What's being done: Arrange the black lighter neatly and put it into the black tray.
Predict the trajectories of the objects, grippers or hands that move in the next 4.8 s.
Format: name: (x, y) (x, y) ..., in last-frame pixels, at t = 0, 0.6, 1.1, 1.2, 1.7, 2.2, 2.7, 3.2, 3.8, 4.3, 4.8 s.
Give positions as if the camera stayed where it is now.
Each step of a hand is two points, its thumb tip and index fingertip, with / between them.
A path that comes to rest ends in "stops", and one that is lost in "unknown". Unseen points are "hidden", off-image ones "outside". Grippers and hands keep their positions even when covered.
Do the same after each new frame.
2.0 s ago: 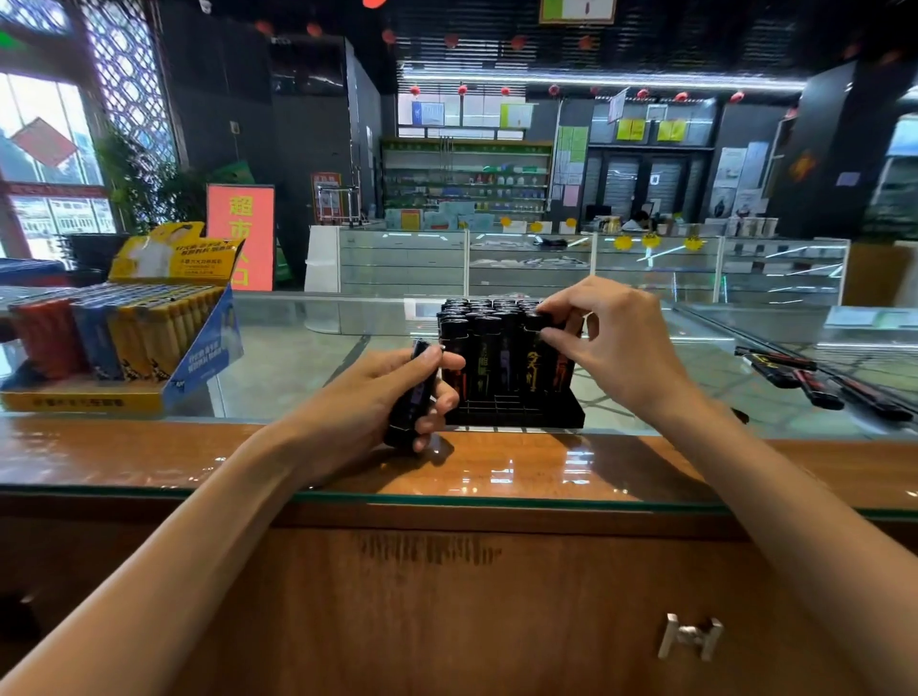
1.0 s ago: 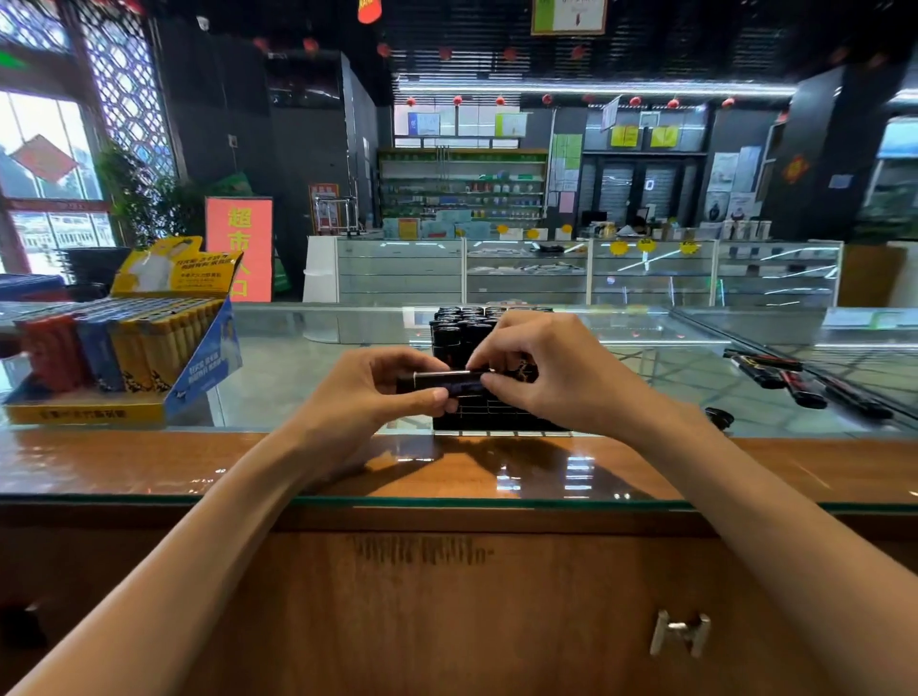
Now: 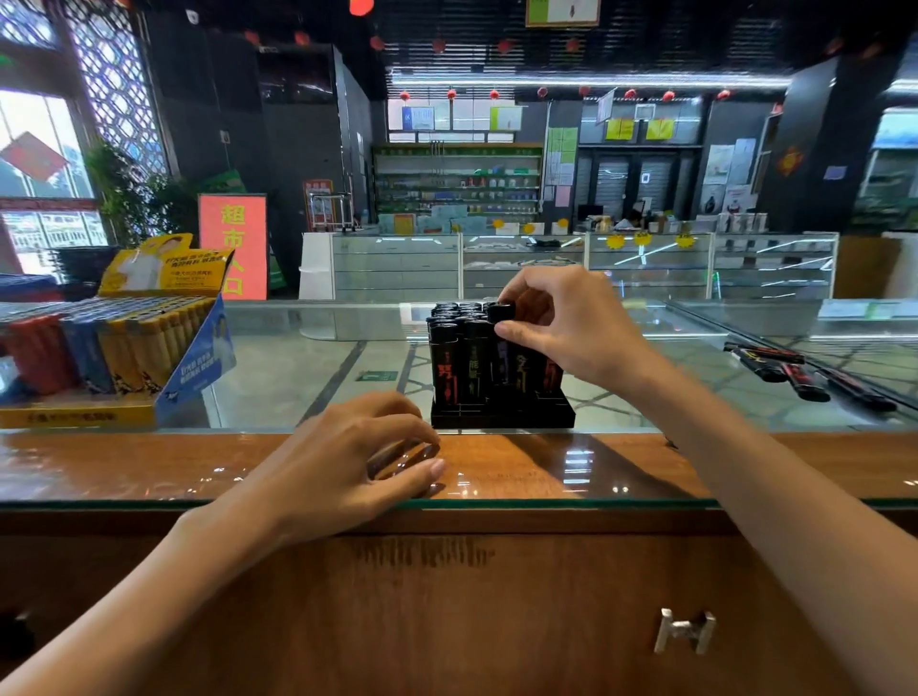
black lighter with blue lettering: (503, 347) (497, 367) stops
black lighter with green lettering: (713, 424) (713, 424) (713, 424) (713, 424) (751, 397) hidden hidden hidden (645, 389) (626, 387) (642, 391)
black lighter with gold lettering: (759, 366) (759, 366) (759, 366) (759, 366) (759, 366) (761, 371) hidden hidden (662, 400) stops
black lighter with red lettering: (861, 393) (861, 393) (861, 393) (861, 393) (861, 393) (861, 393) (846, 389) (749, 424) (731, 420) stops
black lighter with red lettering: (772, 353) (772, 353) (772, 353) (772, 353) (772, 353) (772, 353) (772, 353) (772, 353) (772, 353) (696, 368) (697, 387)
black lighter with red lettering: (805, 382) (805, 382) (805, 382) (805, 382) (805, 382) (805, 382) (811, 390) (719, 423) (695, 419) stops
left hand: (446, 466)/(449, 443) (444, 461)/(449, 445) (470, 443)/(475, 433) (540, 425)/(544, 417) (722, 399)/(695, 401) (818, 349)/(745, 350) (857, 365)/(816, 359) (770, 390)/(764, 375) (685, 374)/(661, 370) (660, 358)/(674, 361) (794, 382)/(677, 370)
right hand: (490, 325)/(496, 301) (499, 346)/(506, 325) (619, 336)/(617, 311) (717, 355)/(713, 333) (898, 441)/(889, 432) outside outside (914, 416)/(896, 407) (847, 409)/(833, 402) stops

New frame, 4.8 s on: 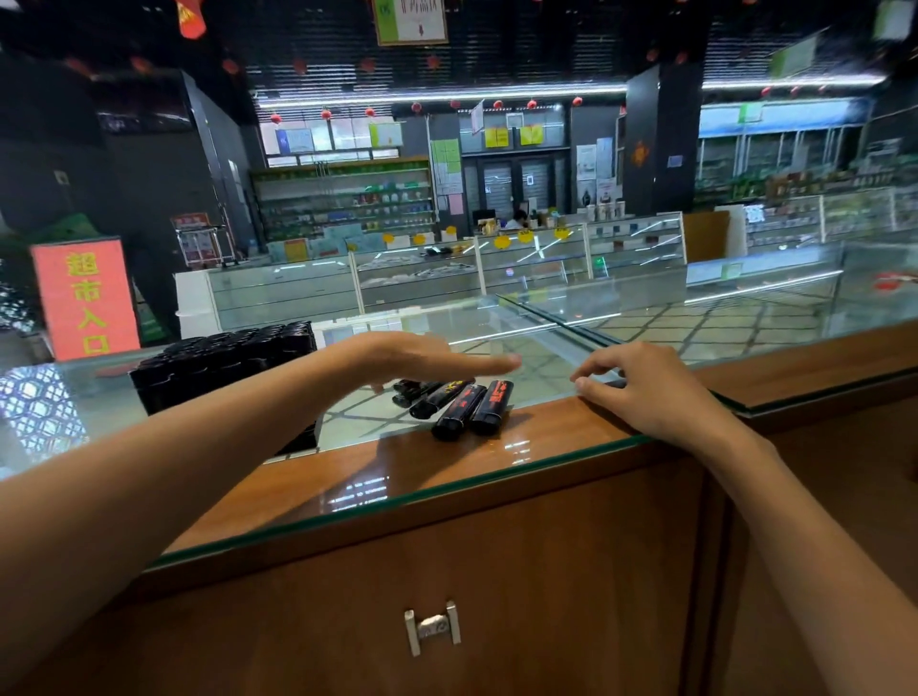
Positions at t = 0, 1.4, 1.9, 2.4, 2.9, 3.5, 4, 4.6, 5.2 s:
black lighter with red lettering: (492, 405) (437, 356) (379, 350) (232, 374) (188, 403) (227, 384) (274, 372) (254, 364) (292, 386)
black lighter with red lettering: (406, 386) (366, 358) outside hidden hidden hidden outside outside outside
black lighter with red lettering: (459, 410) hidden hidden (140, 412) (67, 417) outside (7, 464) stops
left hand: (515, 362)/(454, 365) (452, 381)/(430, 361) (411, 370)/(399, 367) (244, 411)/(260, 390) (163, 414)/(156, 402) (100, 425)/(90, 444) (112, 448)/(123, 454) (115, 446)/(117, 456) (120, 442)/(112, 454)
right hand: (571, 376)/(567, 372) (574, 376)/(568, 374) (526, 342)/(512, 329) (240, 353)/(239, 368) (199, 405)/(186, 391) (241, 395)/(237, 379) (275, 344)/(275, 324) (265, 327)/(253, 304) (283, 359)/(267, 333)

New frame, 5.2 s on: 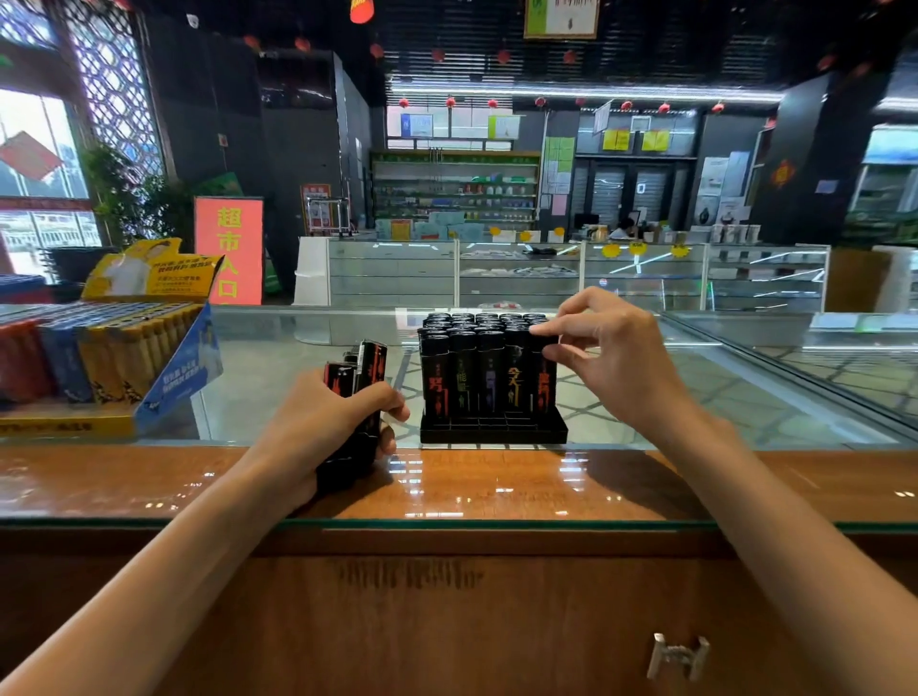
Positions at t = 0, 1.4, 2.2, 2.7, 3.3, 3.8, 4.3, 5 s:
black lighter with green lettering: hidden hidden hidden hidden (370, 385) (386, 386) (388, 396) (361, 397)
black lighter with gold lettering: hidden (390, 390) (389, 405) (384, 404) (387, 404) (409, 408) (448, 379) (518, 335)
black lighter with red lettering: (370, 383) (477, 385) (553, 378) (544, 381) (547, 386) hidden hidden (546, 391)
black lighter with red lettering: (339, 402) (366, 400) (359, 405) (356, 405) (356, 405) (369, 407) (367, 409) (344, 406)
left hand: (411, 400)/(401, 408) (444, 416)/(418, 396) (422, 366)/(418, 396) (420, 366)/(413, 395) (414, 381)/(407, 406) (427, 393)/(444, 395) (433, 406)/(448, 392) (401, 362)/(414, 381)
right hand: (544, 351)/(532, 322) (478, 399)/(465, 384) (543, 403)/(551, 391) (541, 411)/(559, 394) (543, 369)/(549, 329) (458, 351)/(444, 333) (466, 370)/(457, 330) (512, 337)/(518, 325)

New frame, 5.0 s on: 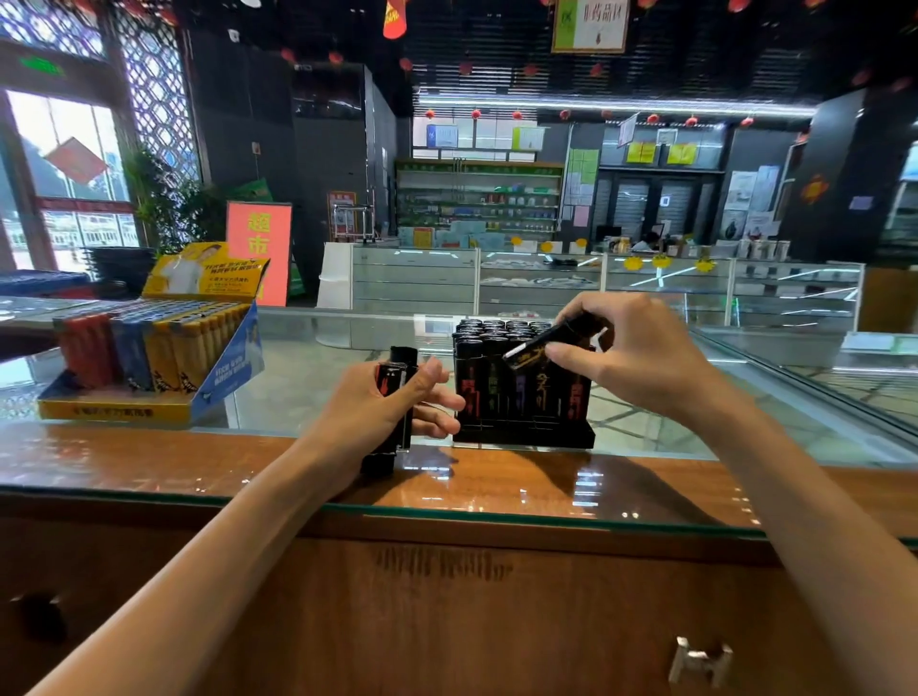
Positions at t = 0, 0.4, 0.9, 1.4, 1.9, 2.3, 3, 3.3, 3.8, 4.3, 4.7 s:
black lighter with green lettering: (402, 395) (403, 395) (403, 395) (421, 398) (462, 377) (464, 373) (536, 340) (513, 366) (495, 385) stops
black lighter with gold lettering: (549, 342) (563, 343) (547, 391) hidden hidden hidden (547, 392) stops
black lighter with red lettering: (386, 402) (387, 402) (388, 402) (403, 406) (396, 411) (396, 409) (386, 406) (386, 393) (401, 405) (424, 397) (453, 402)
left hand: (441, 363)/(450, 382) (443, 363)/(450, 381) (444, 371)/(448, 384) (457, 395)/(468, 393) (459, 394)/(473, 382) (458, 392)/(472, 379) (402, 365)/(416, 374) (396, 359)/(408, 355) (410, 365)/(427, 372) (433, 399)/(444, 365) (449, 414)/(445, 380)
right hand: (545, 343)/(551, 332) (561, 345)/(557, 320) (551, 380)/(544, 327) (460, 349)/(439, 314) (499, 360)/(492, 346) (488, 370)/(483, 353) (554, 322)/(554, 302) (521, 343)/(521, 318) (501, 368)/(494, 321) (506, 346)/(504, 320) (472, 395)/(454, 362)

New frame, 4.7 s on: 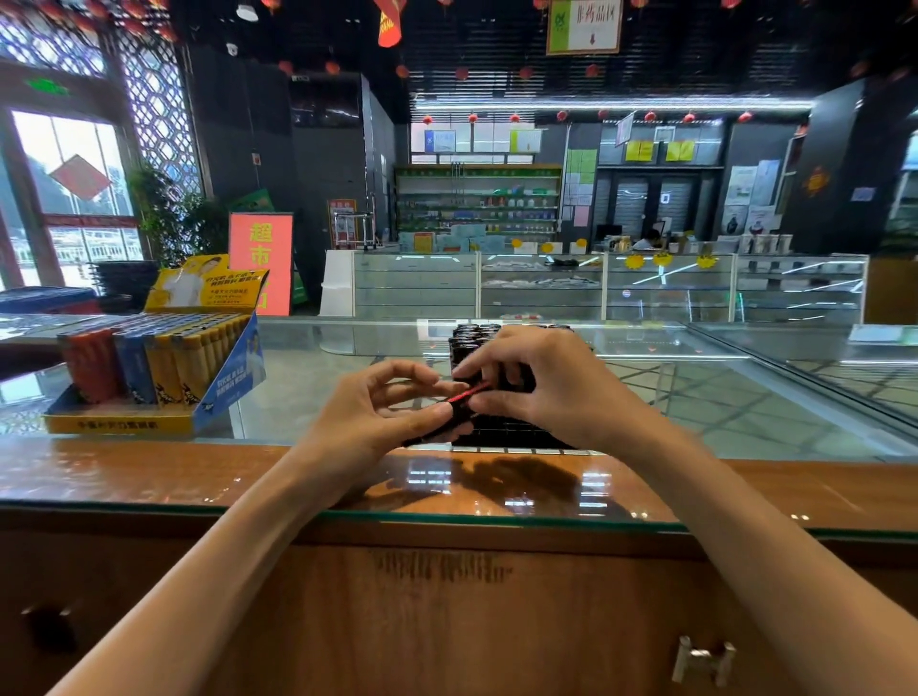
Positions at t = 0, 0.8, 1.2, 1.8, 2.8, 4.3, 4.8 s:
black lighter with red lettering: (450, 408) (581, 337) (567, 344) (489, 388) (471, 397) stops
left hand: (447, 419)/(443, 386) (441, 455)/(446, 437) (437, 455)/(444, 435) (438, 452)/(443, 440) (438, 450)/(445, 436) (464, 366)/(447, 342) (690, 471)/(690, 459)
right hand: (469, 400)/(451, 368) (579, 323)/(558, 347) (568, 325)/(554, 329) (480, 358)/(479, 335) (469, 378)/(465, 340) (594, 372)/(586, 369) (825, 490)/(798, 464)

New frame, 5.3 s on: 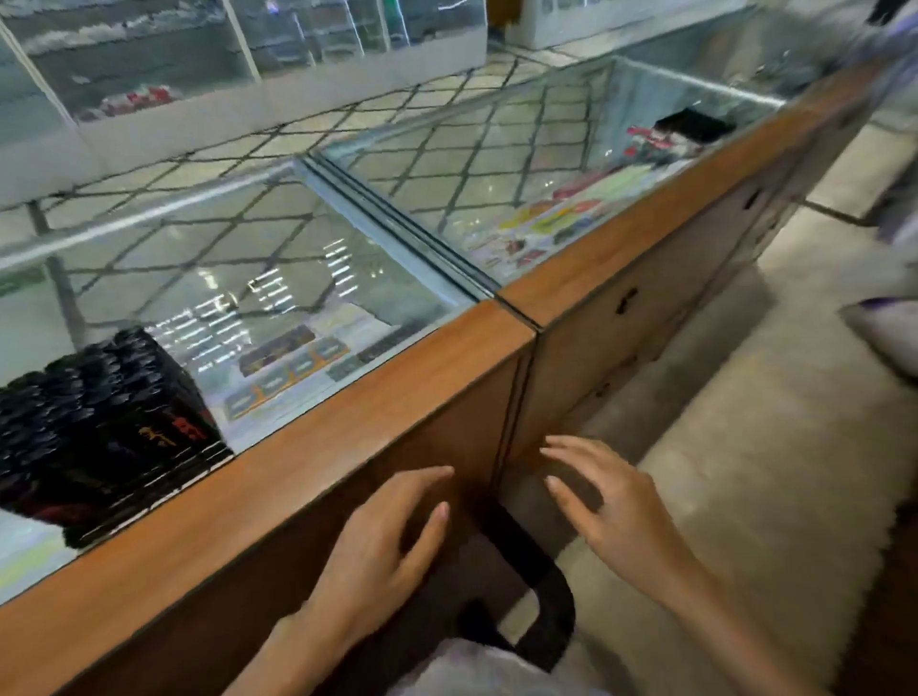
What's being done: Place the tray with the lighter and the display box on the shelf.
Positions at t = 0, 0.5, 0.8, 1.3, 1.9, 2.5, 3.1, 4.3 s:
bunch of red and clear lighters: hidden (667, 146) (667, 146) (667, 146) (667, 146) (667, 146) (667, 146) (640, 141)
left hand: (449, 504)/(459, 468) (566, 531)/(565, 489) (705, 499)/(687, 469) (829, 399)/(805, 379) (812, 265)/(797, 251) (808, 131)/(789, 128) (658, 144)/(638, 140) (653, 143)/(645, 154)
right hand: (543, 478)/(532, 445) (714, 584)/(709, 553) (838, 552)/(828, 524) outside/(909, 412) (860, 228)/(850, 217) (825, 130)/(814, 125) (728, 129)/(717, 121) (726, 134)/(715, 122)

